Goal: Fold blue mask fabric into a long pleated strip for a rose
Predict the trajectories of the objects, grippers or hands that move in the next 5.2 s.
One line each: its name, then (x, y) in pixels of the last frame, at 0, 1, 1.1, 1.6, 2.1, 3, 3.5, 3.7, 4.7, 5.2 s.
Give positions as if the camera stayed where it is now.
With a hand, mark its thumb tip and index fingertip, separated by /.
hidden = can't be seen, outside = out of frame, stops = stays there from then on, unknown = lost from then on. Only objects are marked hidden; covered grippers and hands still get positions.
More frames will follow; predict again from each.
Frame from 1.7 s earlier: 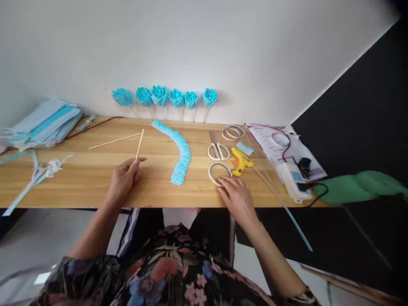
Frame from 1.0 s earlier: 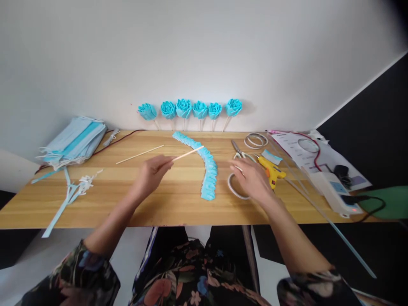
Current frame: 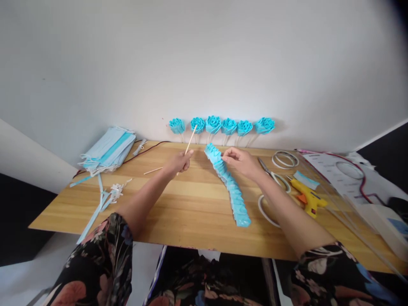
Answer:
thin wooden stick: (187, 149) (248, 132) (244, 136) (188, 165) stops
left hand: (196, 150)/(191, 165) (242, 140)/(235, 147) (233, 142)/(231, 142) (205, 156)/(205, 151) (246, 137)/(240, 143) (244, 128)/(234, 131) (239, 125)/(230, 129) (239, 125)/(231, 130) (244, 128)/(236, 132) (242, 129)/(234, 134)
right hand: (223, 158)/(225, 160) (248, 139)/(245, 144) (252, 139)/(249, 145) (261, 137)/(254, 144) (255, 132)/(251, 142) (242, 121)/(245, 134) (262, 112)/(238, 126) (256, 114)/(241, 128) (243, 132)/(244, 138) (243, 131)/(243, 137)

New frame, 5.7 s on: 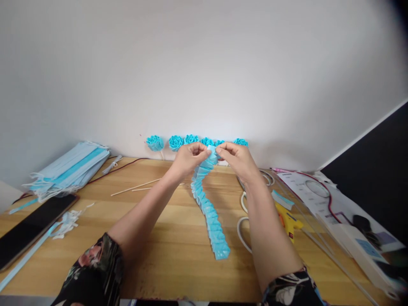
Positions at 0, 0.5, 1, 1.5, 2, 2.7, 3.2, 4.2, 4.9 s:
right hand: (214, 149)/(214, 155) (213, 150)/(220, 160) (216, 149)/(216, 157) (214, 152)/(216, 157) (215, 147)/(213, 153) (218, 143)/(215, 150) (215, 146)/(214, 154) (222, 140)/(217, 149) (216, 153)/(218, 155)

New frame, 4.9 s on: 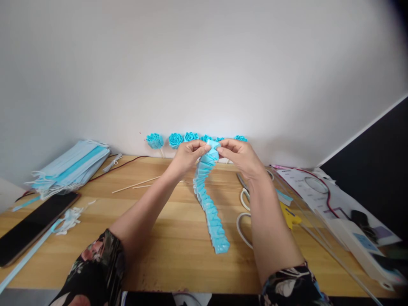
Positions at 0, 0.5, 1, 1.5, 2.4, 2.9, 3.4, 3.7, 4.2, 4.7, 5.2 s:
pleated blue mask fabric strip: (203, 197) (204, 197) (203, 196) (205, 195) (208, 189) (210, 184) (207, 181) (210, 177) (208, 170) (206, 166) (210, 161)
left hand: (216, 146)/(209, 153) (213, 144)/(208, 150) (208, 140)/(204, 147) (212, 143)/(208, 148) (209, 144)/(204, 150) (212, 144)/(205, 149) (205, 136)/(203, 148) (210, 148)/(206, 142) (204, 138)/(204, 134) (203, 143)/(200, 133) (211, 149)/(205, 134)
right hand: (216, 149)/(217, 152) (218, 143)/(215, 145) (217, 141)/(215, 148) (215, 142)/(219, 149) (219, 139)/(218, 151) (215, 144)/(218, 151) (212, 146)/(215, 151) (213, 145)/(216, 151) (214, 146)/(215, 152) (216, 142)/(213, 152) (214, 146)/(218, 153)

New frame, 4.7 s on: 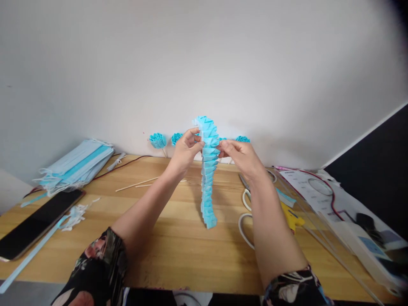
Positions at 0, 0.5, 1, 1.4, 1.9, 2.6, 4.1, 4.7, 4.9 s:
pleated blue mask fabric strip: (209, 166) (213, 160) (212, 153) (214, 148) (216, 143) (215, 137) (211, 150) (211, 152) (210, 153)
left hand: (206, 143)/(203, 133) (214, 148)/(208, 134) (207, 136)/(204, 130) (212, 145)/(205, 130) (214, 145)/(208, 130) (211, 138)/(205, 124) (209, 140)/(199, 122) (208, 142)/(201, 125) (206, 139)/(200, 125)

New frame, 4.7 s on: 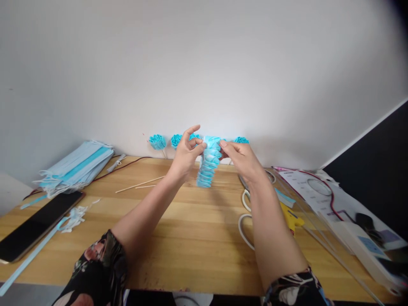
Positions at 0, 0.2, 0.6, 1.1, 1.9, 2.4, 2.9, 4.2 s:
right hand: (219, 142)/(218, 156) (213, 149)/(220, 158) (216, 144)/(218, 156) (216, 145)/(219, 155) (212, 149)/(216, 154) (218, 143)/(217, 156) (215, 147)/(221, 155) (213, 148)/(221, 156)

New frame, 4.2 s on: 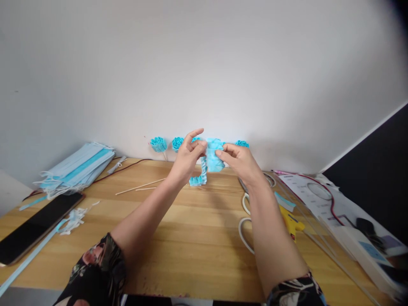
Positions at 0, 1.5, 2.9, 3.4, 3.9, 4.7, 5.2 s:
pleated blue mask fabric strip: (211, 156) (210, 154) (208, 155) (208, 148) (226, 154) (200, 198) (201, 198)
left hand: (208, 141)/(204, 130) (213, 149)/(205, 128) (211, 148)/(204, 125) (195, 141)/(203, 150) (189, 179)/(206, 178) (211, 169)/(208, 164) (219, 184)/(219, 179)
right hand: (214, 152)/(221, 159) (219, 155)/(219, 160) (226, 139)/(218, 154) (226, 136)/(225, 141) (280, 143)/(262, 151) (236, 199)/(225, 204) (219, 167)/(218, 172)

